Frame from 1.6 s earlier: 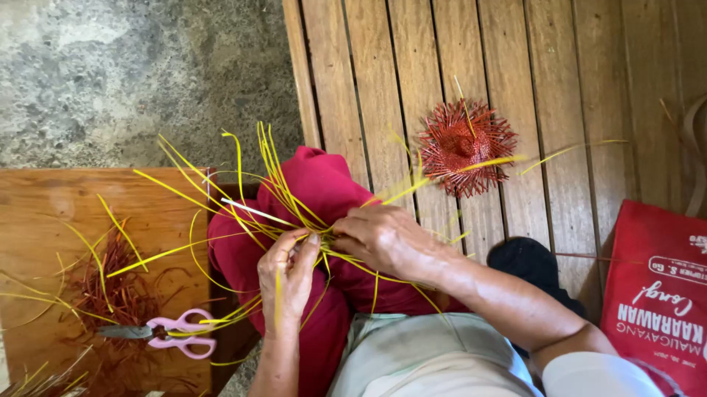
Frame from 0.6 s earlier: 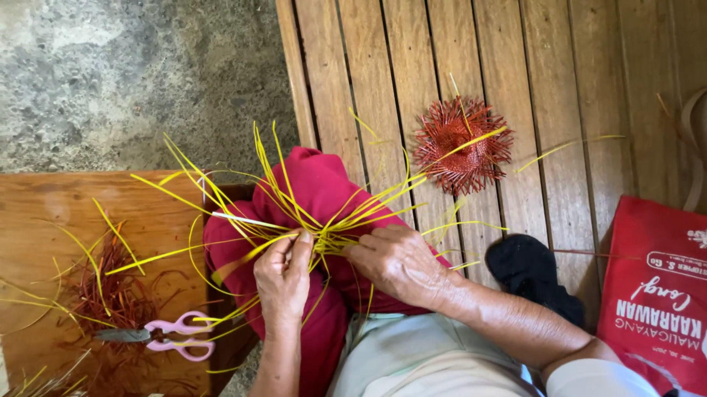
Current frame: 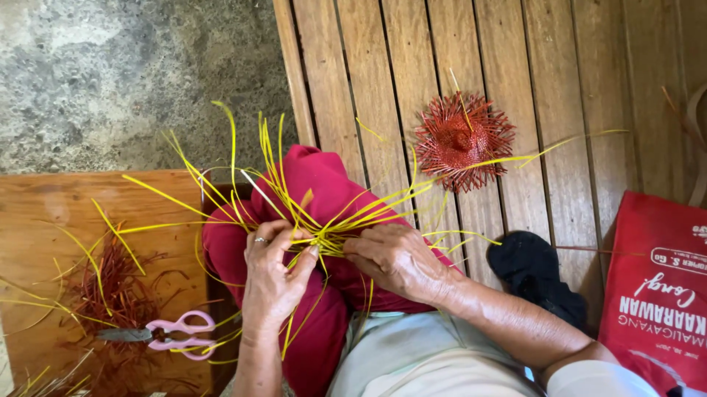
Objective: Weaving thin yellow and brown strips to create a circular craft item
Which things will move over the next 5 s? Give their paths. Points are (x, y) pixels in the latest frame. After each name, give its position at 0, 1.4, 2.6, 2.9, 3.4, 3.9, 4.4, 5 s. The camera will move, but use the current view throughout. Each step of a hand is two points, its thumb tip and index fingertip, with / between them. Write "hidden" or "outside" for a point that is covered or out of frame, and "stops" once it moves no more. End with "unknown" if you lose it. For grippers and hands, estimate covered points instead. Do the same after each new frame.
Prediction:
left hand: (313, 249)/(309, 235) (311, 241)/(310, 232) stops
right hand: (350, 257)/(344, 252) (347, 271)/(335, 263) (323, 248)/(330, 245) (309, 217)/(296, 214) (322, 226)/(323, 223) (315, 219)/(319, 212) (319, 231)/(317, 229) (424, 122)/(424, 124)

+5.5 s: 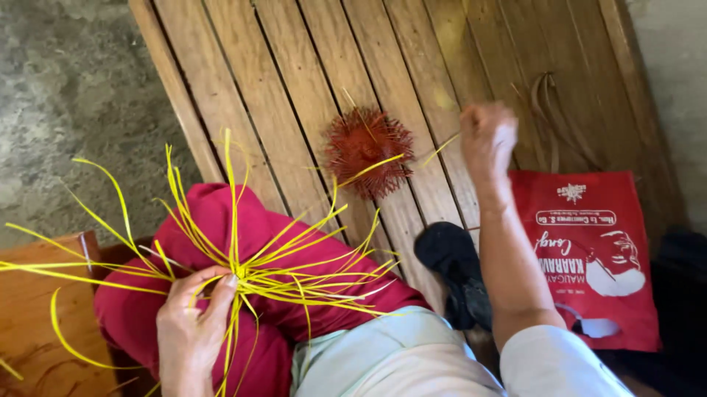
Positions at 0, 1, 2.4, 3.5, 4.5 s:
left hand: (229, 281)/(226, 272) (237, 288)/(232, 292) (217, 288)/(223, 281) (237, 284)/(234, 280) (235, 288)/(232, 277)
right hand: (468, 111)/(466, 123) (233, 287)/(228, 275) (259, 296)/(251, 285) (247, 269)/(236, 274) (254, 267)/(241, 266)

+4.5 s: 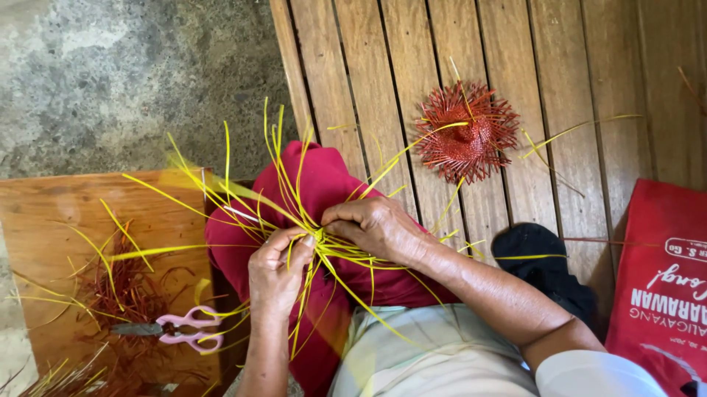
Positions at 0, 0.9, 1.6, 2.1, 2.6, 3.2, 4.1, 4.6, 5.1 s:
left hand: (310, 243)/(308, 232) (308, 240)/(304, 232) (310, 239)/(306, 228) (310, 239)/(307, 235) (316, 239)/(295, 218) (313, 244)/(307, 231) (305, 232)/(307, 228) (305, 228)/(302, 224) (300, 227)/(300, 226)
right hand: (330, 227)/(318, 225) (325, 227)/(312, 224) (325, 229)/(309, 228) (326, 233)/(317, 230) (320, 231)/(311, 226) (322, 229)/(312, 226) (317, 224)/(307, 221) (328, 272)/(328, 257) (336, 292)/(321, 271)

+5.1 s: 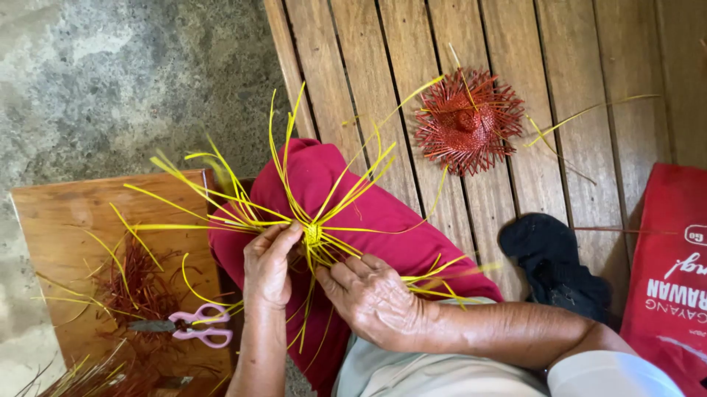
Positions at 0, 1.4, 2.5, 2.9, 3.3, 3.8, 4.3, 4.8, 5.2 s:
left hand: (299, 226)/(299, 225) (310, 239)/(311, 233) (308, 234)/(310, 238) (309, 232)/(313, 236) (311, 239)/(313, 230) (309, 240)/(313, 232) (309, 239)/(313, 232) (302, 236)/(315, 236) (302, 236)/(311, 229)
right hand: (332, 291)/(317, 270) (318, 245)/(310, 247) (325, 237)/(336, 243) (347, 282)/(350, 283) (331, 242)/(325, 246) (322, 247)/(309, 245) (318, 250)/(306, 248) (320, 249)/(306, 247) (313, 244)/(310, 243)

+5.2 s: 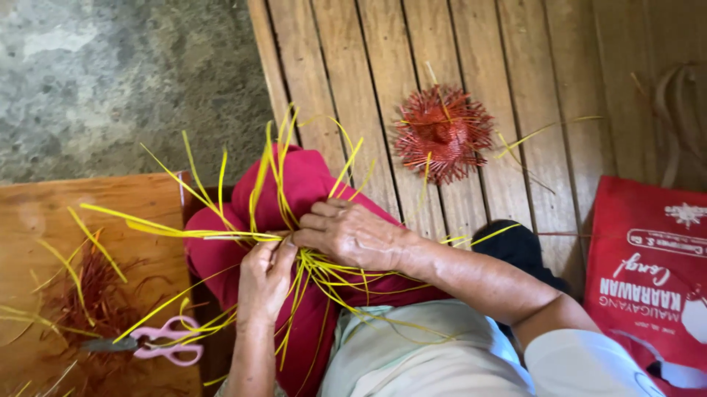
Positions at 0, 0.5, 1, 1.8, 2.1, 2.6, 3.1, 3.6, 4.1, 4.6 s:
left hand: (284, 239)/(293, 232) (290, 242)/(295, 233) (293, 242)/(295, 234) (298, 244)/(296, 232) (294, 243)/(296, 235) (303, 248)/(297, 238) (296, 245)/(293, 236) (304, 244)/(300, 246) (296, 248)/(297, 241) (290, 239)/(296, 238)
right hand: (300, 243)/(296, 244) (300, 243)/(298, 239) (303, 251)/(291, 249) (275, 226)/(263, 221) (308, 239)/(310, 234) (306, 223)/(315, 231) (325, 286)/(321, 280) (330, 338)/(337, 342) (303, 266)/(292, 243) (333, 287)/(324, 283)

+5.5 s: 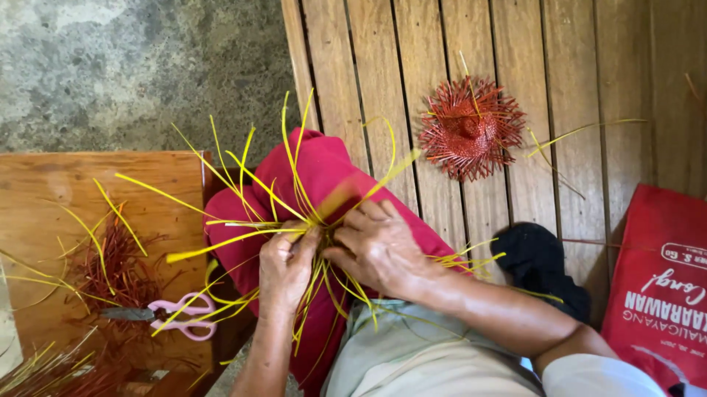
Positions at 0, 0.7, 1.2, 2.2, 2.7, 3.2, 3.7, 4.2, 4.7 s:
yellow woven piece with long loose strips: (323, 234) (326, 233) (323, 236) (321, 237) (324, 234) (322, 233) (325, 233) (318, 237) (308, 237)
left hand: (315, 230)/(318, 232) (315, 231)/(320, 226) (315, 232)/(315, 226) (315, 237)/(316, 225) (314, 232)/(318, 221) (313, 236)/(314, 222) (317, 230)/(317, 222) (310, 233)/(307, 227) (280, 229)/(294, 227)
right hand: (323, 252)/(337, 243) (342, 265)/(350, 264) (356, 274)/(345, 262) (303, 233)/(305, 228) (334, 227)/(336, 225) (329, 222)/(333, 224) (339, 268)/(342, 265) (303, 272)/(323, 194) (291, 280)/(310, 181)

